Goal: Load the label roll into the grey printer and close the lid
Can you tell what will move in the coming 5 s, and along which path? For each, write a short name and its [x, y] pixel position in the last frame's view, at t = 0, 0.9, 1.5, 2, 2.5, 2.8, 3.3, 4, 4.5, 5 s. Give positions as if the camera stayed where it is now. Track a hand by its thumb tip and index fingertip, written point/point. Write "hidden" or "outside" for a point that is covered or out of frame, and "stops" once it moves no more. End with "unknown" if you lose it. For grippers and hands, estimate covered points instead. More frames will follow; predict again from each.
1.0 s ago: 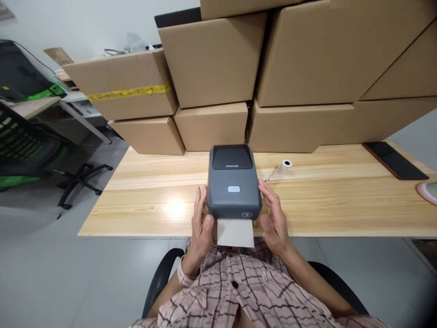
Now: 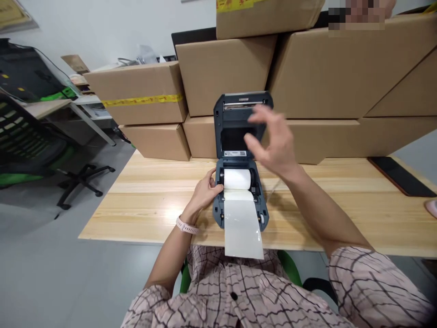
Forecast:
large white label roll: [237, 179] [290, 155] [269, 163] stops
small white paper roll: [291, 178] [291, 178] [291, 178] [346, 174] [293, 203] [233, 188] [231, 182] [234, 183] stops
right hand: [244, 140]/[246, 108] [287, 165]/[295, 115] [283, 170]/[282, 147] [335, 176]/[332, 167] [274, 216]/[247, 188] [229, 196]/[213, 180] [243, 223]/[231, 216] [238, 255]/[232, 227] [243, 237]/[233, 228] [241, 234]/[233, 231]

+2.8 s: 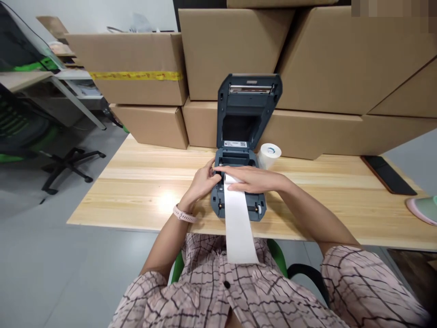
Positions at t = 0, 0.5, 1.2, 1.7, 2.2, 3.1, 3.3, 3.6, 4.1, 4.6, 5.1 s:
grey label printer with hinged lid: [240, 149] [240, 149] [240, 149] [240, 149] [240, 149] [240, 149] [240, 148] [244, 175] [238, 179] stops
left hand: [218, 177]/[219, 158] [222, 175]/[219, 158] [225, 173]/[219, 157] [224, 174]/[220, 157] [225, 174]/[219, 157] [216, 161]/[220, 158] [213, 159]/[217, 158] [204, 160]/[203, 148] [226, 188]/[214, 166] [225, 224]/[232, 225] [207, 213]/[212, 201]
right hand: [227, 186]/[212, 169] [241, 213]/[229, 206] [235, 242]/[229, 216] [240, 226]/[231, 218] [238, 223]/[230, 220] [306, 112]/[303, 79] [293, 65]/[270, 65] [285, 178]/[260, 157] [263, 203]/[246, 188] [263, 201]/[246, 189] [241, 202]/[238, 195]

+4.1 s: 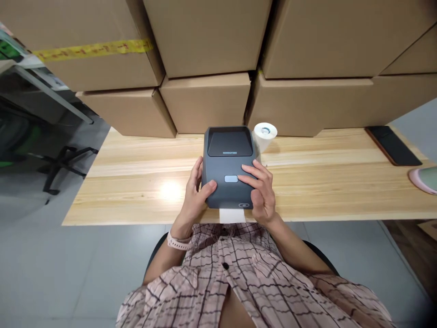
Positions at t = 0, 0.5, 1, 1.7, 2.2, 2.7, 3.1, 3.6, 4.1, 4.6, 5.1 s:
grey label printer with hinged lid: [229, 168] [231, 169] [228, 168] [230, 141] [229, 134] stops
large white label roll: [264, 137] [264, 137] [264, 137] [264, 137] [264, 137] [264, 137] [264, 137] [264, 137] [243, 144] [221, 153] [218, 160]
small white paper roll: [227, 162] [227, 162] [227, 162] [227, 162] [226, 159] [234, 160] [308, 152] [289, 154] stops
left hand: [215, 179]/[202, 156] [218, 215]/[225, 215] [196, 207]/[200, 195] [215, 157]/[205, 144] [212, 164]/[213, 150] [210, 164]/[212, 149] [210, 164]/[212, 147] [211, 164]/[211, 146] [211, 165]/[215, 151] [209, 165]/[215, 155] [210, 165]/[214, 155]
right hand: [255, 191]/[237, 177] [255, 190]/[237, 178] [230, 193]/[229, 185] [258, 74]/[286, 4] [231, 156]/[224, 157] [242, 171]/[221, 155] [303, 159]/[298, 139] [286, 151]/[283, 124] unknown

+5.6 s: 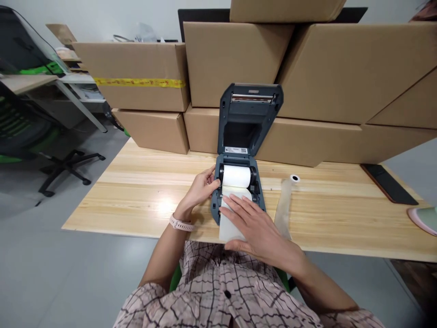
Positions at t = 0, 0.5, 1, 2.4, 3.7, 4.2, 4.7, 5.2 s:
grey label printer with hinged lid: [241, 155] [241, 155] [241, 155] [240, 186] [242, 187] [241, 186] [240, 187] [246, 174]
left hand: [221, 181]/[225, 171] [222, 181]/[223, 166] [221, 181]/[220, 165] [222, 200]/[207, 178] [229, 234]/[219, 252] [209, 214]/[209, 198] [216, 217]/[210, 191] [211, 167]/[212, 154]
right hand: [223, 248]/[221, 209] [224, 252]/[221, 210] [226, 258]/[221, 213] [264, 222]/[247, 198] [253, 221]/[245, 208] [244, 214]/[244, 199] [264, 218]/[268, 191] [274, 164]/[290, 123]

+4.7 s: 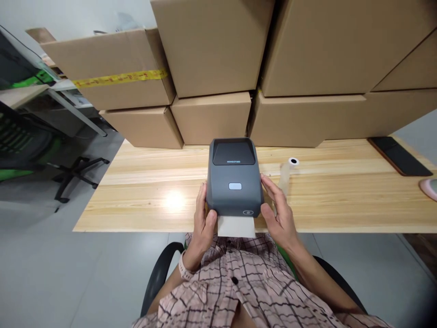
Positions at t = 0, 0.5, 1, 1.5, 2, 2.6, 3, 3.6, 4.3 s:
grey label printer with hinged lid: [234, 177] [236, 163] [233, 145] stops
large white label roll: hidden [231, 167] [231, 167] [231, 169] [283, 140] [267, 148] stops
small white paper roll: [292, 164] [292, 164] [292, 164] [292, 164] [292, 164] [292, 164] [287, 159] [228, 176] [229, 177]
left hand: [212, 209]/[205, 184] [201, 160]/[201, 146] [216, 173]/[211, 156] [213, 176]/[212, 156] [213, 176]/[213, 156] [213, 175]/[213, 156] [214, 174]/[212, 156] [214, 174]/[213, 156] [220, 172]/[213, 155]
right hand: [259, 206]/[263, 178] [261, 150]/[276, 103] [244, 118]/[253, 75] [230, 179]/[211, 150] [279, 147]/[277, 108] [289, 157]/[283, 136] [277, 166]/[262, 153] [226, 190]/[220, 177] [235, 211]/[227, 202]

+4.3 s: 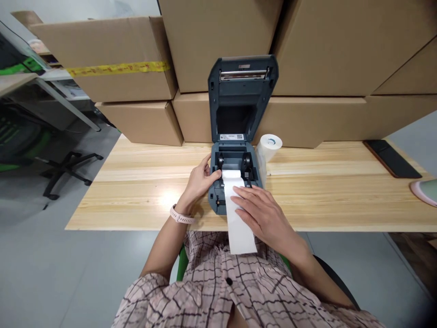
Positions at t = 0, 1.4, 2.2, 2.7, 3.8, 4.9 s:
grey label printer with hinged lid: [236, 142] [237, 143] [235, 174] [237, 175] [243, 166] [238, 143]
left hand: [221, 170]/[214, 153] [212, 159]/[217, 155] [224, 191]/[207, 168] [232, 229]/[229, 246] [211, 161]/[207, 152] [221, 172]/[213, 147]
right hand: [238, 209]/[229, 200] [302, 50]/[267, 47] [256, 197]/[242, 185] [256, 196]/[242, 188] [268, 153]/[280, 102] [234, 169]/[228, 171]

